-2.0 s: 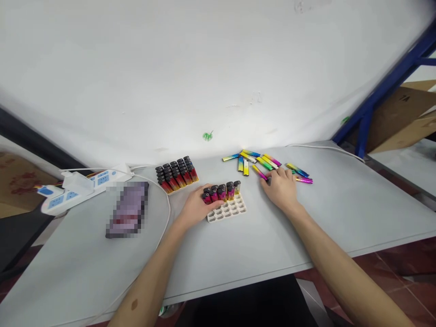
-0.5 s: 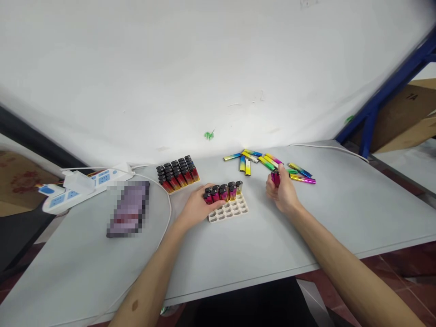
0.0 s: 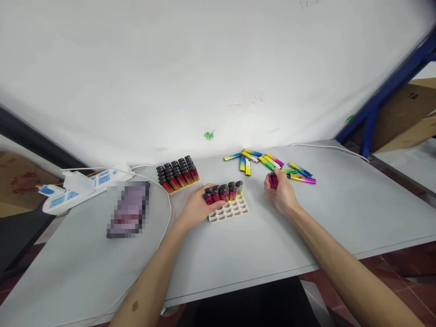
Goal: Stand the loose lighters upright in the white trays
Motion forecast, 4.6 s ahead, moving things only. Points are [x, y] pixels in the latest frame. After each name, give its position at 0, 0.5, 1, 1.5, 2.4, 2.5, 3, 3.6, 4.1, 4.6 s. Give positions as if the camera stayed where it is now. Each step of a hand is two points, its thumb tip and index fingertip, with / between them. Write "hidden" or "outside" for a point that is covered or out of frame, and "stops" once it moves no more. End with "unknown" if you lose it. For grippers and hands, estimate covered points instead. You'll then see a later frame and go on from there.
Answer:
pink and yellow lighter: [273, 181] [249, 188] [243, 190] stops
pink and yellow lighter: [305, 180] [305, 180] [305, 180] [302, 178] [288, 172] [277, 173] [273, 179] [270, 180] [267, 182] [258, 195]
left hand: [223, 202]/[220, 192] [225, 204]/[220, 190] [225, 204]/[221, 189] [224, 203]/[220, 189] [218, 204]/[215, 191] [218, 204]/[214, 190] [218, 203]/[214, 193] [215, 212]/[203, 206] [213, 206]/[203, 205] [214, 208]/[207, 206]
right hand: [273, 168]/[270, 187] [249, 189]/[249, 186] [243, 195]/[246, 195] [301, 177]/[302, 174] [286, 168]/[279, 174] [279, 160]/[270, 173] [273, 165]/[272, 186] [271, 165]/[269, 188] [265, 171]/[267, 189] [252, 199]/[252, 194]

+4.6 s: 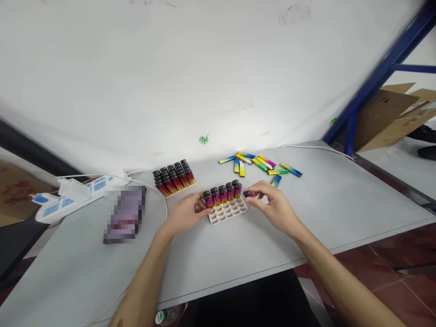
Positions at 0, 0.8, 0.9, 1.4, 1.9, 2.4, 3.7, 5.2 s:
pink and yellow lighter: [251, 194] [210, 202] stops
pink and yellow lighter: [266, 161] [266, 161] [266, 161] [266, 161] [267, 162] [263, 179] [260, 178] [252, 190]
left hand: [210, 209]/[203, 208] [216, 210]/[206, 209] [217, 211]/[207, 209] [216, 212]/[209, 206] [216, 212]/[209, 205] [217, 211]/[208, 205] [216, 211]/[207, 208] [217, 211]/[212, 199]
right hand: [245, 198]/[245, 193] [213, 206]/[218, 204] [235, 180]/[239, 186] [270, 164]/[274, 165] [272, 164]/[272, 164] [266, 157]/[264, 164] [261, 166]/[255, 183] [252, 191]/[249, 197]

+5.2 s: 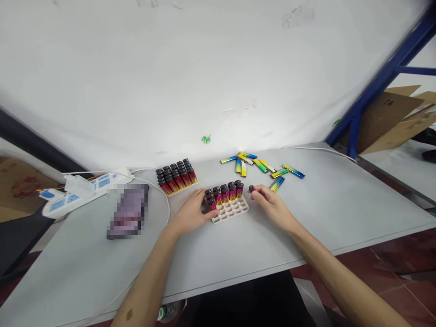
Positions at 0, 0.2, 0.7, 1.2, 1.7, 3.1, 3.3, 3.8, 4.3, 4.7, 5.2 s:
pink and yellow lighter: [253, 190] [247, 202] [223, 202] [217, 200] stops
yellow and silver lighter: [277, 174] [277, 174] [277, 174] [277, 174] [273, 173] [274, 173] [275, 174] [273, 176] [266, 177] [249, 196] [228, 201]
left hand: [218, 211]/[213, 199] [218, 211]/[214, 198] [220, 212]/[216, 191] [221, 208]/[217, 189] [221, 208]/[216, 188] [221, 207]/[216, 189] stops
right hand: [253, 191]/[250, 197] [241, 208]/[240, 203] [225, 205]/[220, 202] [224, 197]/[226, 193] [271, 168]/[275, 168] [275, 159]/[273, 179] [272, 164]/[275, 179] [270, 164]/[273, 182] [269, 164]/[260, 179] [249, 196]/[249, 191] [229, 205]/[226, 198]

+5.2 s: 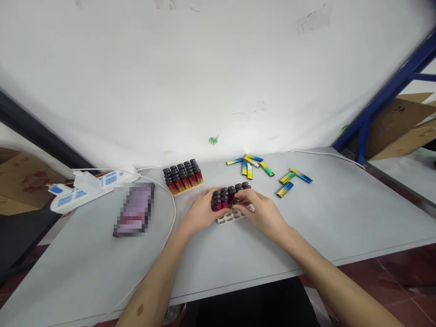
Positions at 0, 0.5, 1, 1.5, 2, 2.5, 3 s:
yellow and silver lighter: [249, 170] [249, 170] [253, 176] [262, 170] [267, 178] [265, 179] [261, 179]
right hand: [237, 206]/[234, 200] [242, 192]/[240, 195] [252, 179]/[255, 179] [260, 167]/[256, 172] [264, 169]/[266, 183] [263, 167]/[264, 184] [265, 165]/[254, 180]

